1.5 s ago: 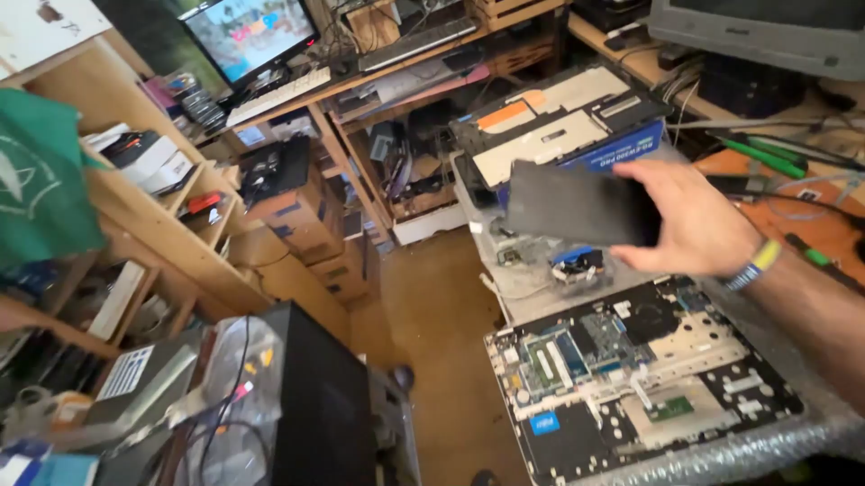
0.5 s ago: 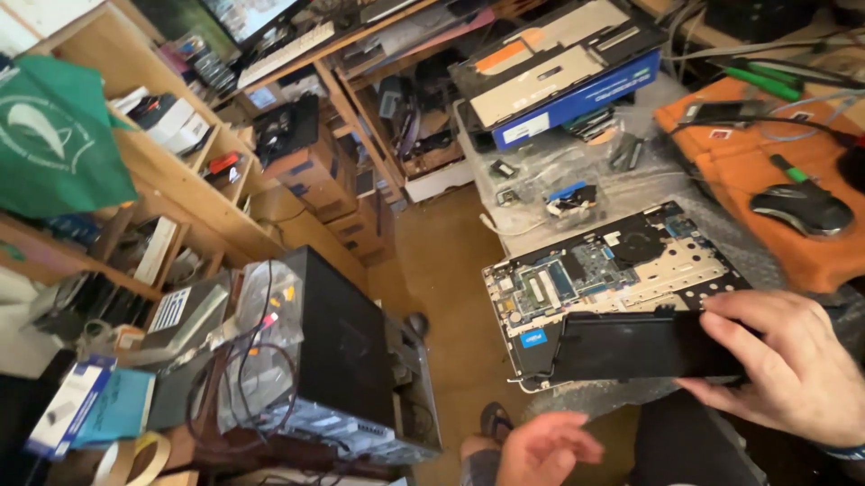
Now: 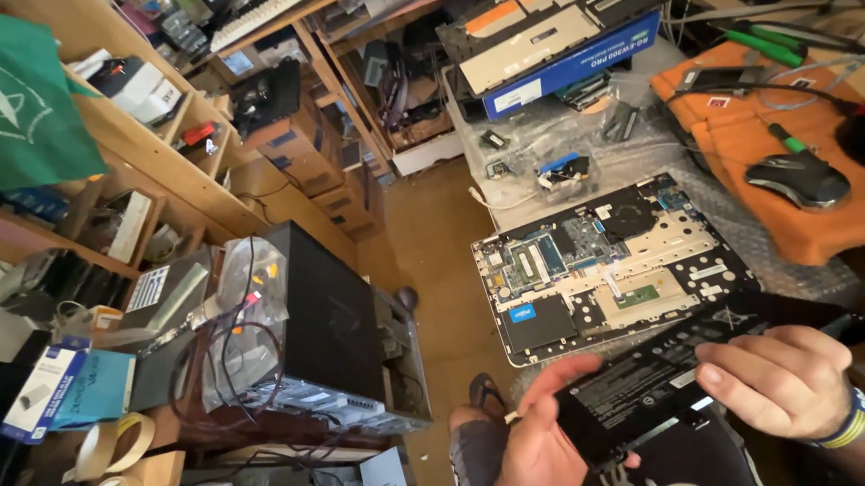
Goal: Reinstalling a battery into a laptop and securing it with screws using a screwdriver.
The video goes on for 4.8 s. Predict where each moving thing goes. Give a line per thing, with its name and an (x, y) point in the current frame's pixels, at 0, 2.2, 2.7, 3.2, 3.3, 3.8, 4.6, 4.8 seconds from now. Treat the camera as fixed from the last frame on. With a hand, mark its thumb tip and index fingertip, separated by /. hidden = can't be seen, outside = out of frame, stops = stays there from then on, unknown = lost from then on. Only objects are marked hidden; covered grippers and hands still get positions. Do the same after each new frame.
black laptop battery: (683, 371) hidden hidden (714, 334) (704, 324) (666, 279) stops
left hand: (547, 390)/(599, 363) (533, 291)/(528, 291) (535, 286)/(529, 290) (537, 294)/(527, 296) (537, 293)/(525, 296) (528, 289)/(521, 293) (525, 285)/(517, 293) (532, 292)/(522, 294)

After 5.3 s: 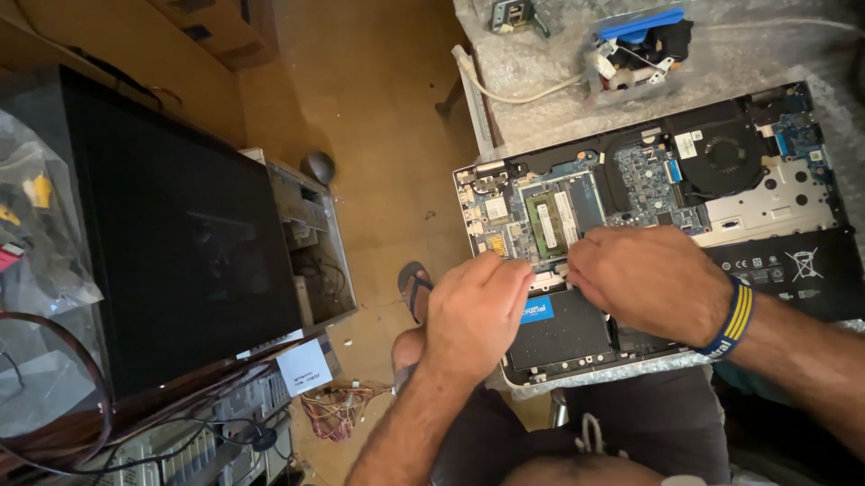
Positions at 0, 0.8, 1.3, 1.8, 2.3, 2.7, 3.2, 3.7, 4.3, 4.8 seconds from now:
left hand: (529, 271)/(523, 277) (528, 285)/(531, 292) (526, 282)/(529, 293) (563, 281)/(533, 287) (533, 255)/(520, 267) (470, 213)/(435, 179) (550, 158)/(527, 158) (563, 172)/(524, 145) (531, 264)/(503, 212) (516, 393)/(498, 356)
right hand: (569, 274)/(598, 277) (577, 281)/(598, 275) (574, 279)/(594, 281) (572, 277)/(601, 278) (571, 268)/(599, 275) (569, 264)/(595, 276) (577, 262)/(599, 273) (567, 262)/(597, 273) (621, 311)/(625, 279) (669, 392)/(665, 358)

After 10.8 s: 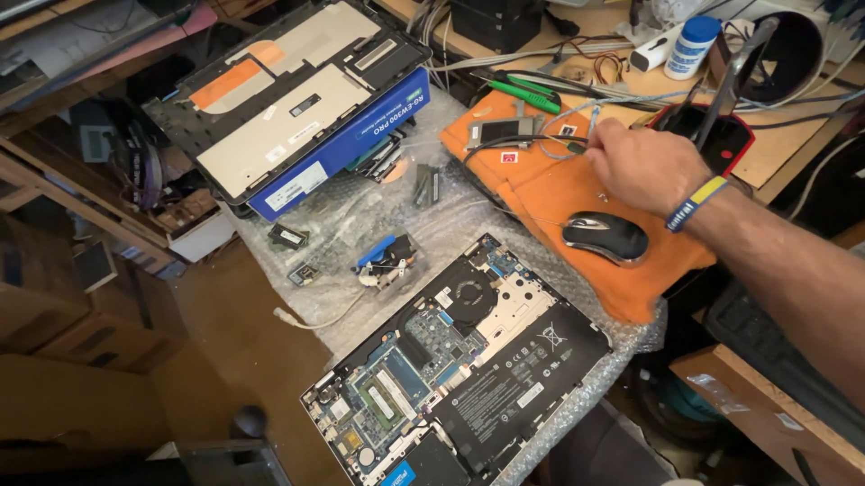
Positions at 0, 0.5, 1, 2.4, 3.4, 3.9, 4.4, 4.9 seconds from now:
green and black screwdriver: (578, 147) (585, 178) (571, 221) (533, 450) (554, 468) (608, 364) (585, 352) (573, 331)
tiny screw: hidden hidden hidden outside outside (566, 345) (537, 334) (541, 313)
right hand: (588, 154)/(602, 150) (596, 180)/(610, 177) (591, 225)/(596, 214) (570, 475)/(542, 422) outside/(555, 455) (632, 376)/(617, 362) (605, 361)/(601, 352) (593, 340)/(594, 334)

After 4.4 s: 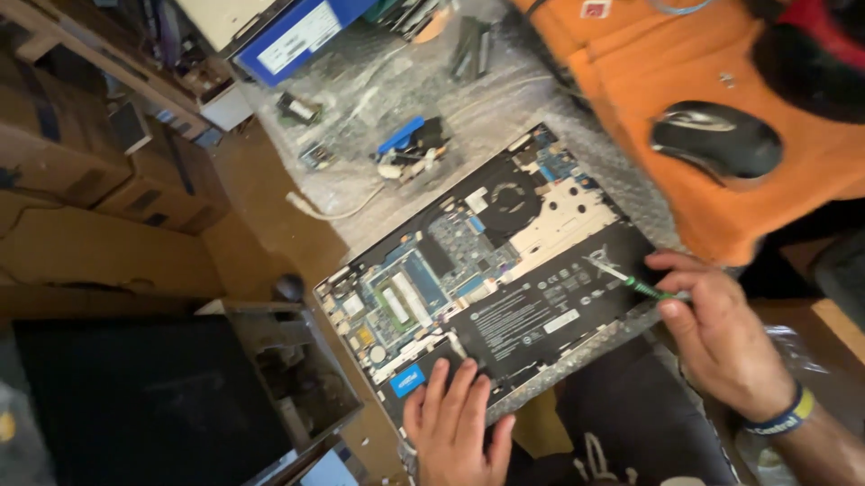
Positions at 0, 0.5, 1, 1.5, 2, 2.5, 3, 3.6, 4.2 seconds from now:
black laptop battery: (554, 300) (554, 300) (554, 300) (554, 300) (554, 300) (578, 284) (564, 275) (567, 276) (561, 281)
green and black screwdriver: (645, 289) (636, 260) (630, 241) (642, 217) (630, 234) (640, 225) (637, 230) stops
tiny screw: (588, 258) (598, 233) (598, 213) (606, 177) (593, 204) (602, 192) (598, 194) (600, 206) (597, 211)
left hand: (513, 414)/(486, 380) (511, 413)/(493, 389) (517, 414)/(497, 391) (522, 421)/(501, 394) (582, 335)/(558, 273) (587, 335)/(568, 257) (581, 323)/(557, 249) (577, 330)/(564, 265) (580, 332)/(571, 276)
right hand: (669, 304)/(665, 291) (659, 276)/(661, 267) (647, 257)/(649, 249) (659, 235)/(656, 233) (651, 252)/(651, 243) (662, 241)/(655, 241) (657, 245)/(650, 242) stops

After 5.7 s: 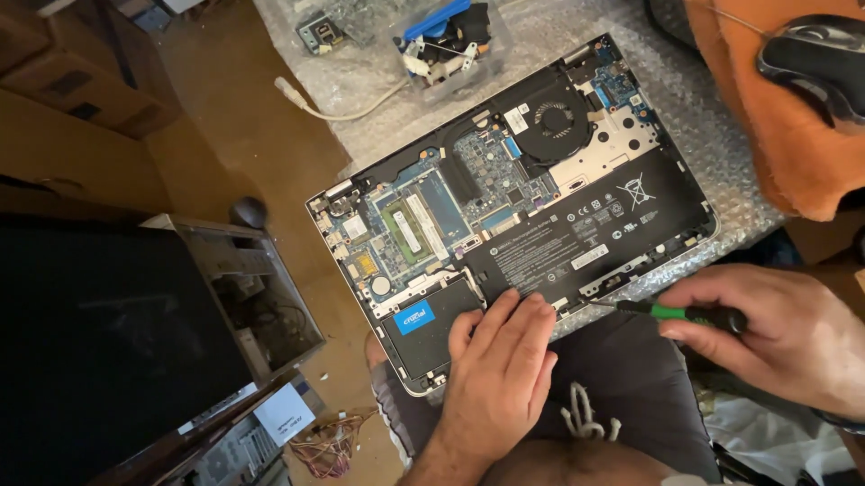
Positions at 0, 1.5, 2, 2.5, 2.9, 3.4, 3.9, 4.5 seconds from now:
green and black screwdriver: (666, 311) (624, 302) (616, 308) (617, 306) (613, 310) (616, 309) hidden hidden
right hand: (668, 334)/(664, 300) (605, 325)/(681, 305) (599, 336)/(672, 312) (610, 338)/(659, 308) (597, 344)/(663, 316) (605, 338)/(640, 302) (608, 325)/(638, 312) (609, 324)/(646, 309)

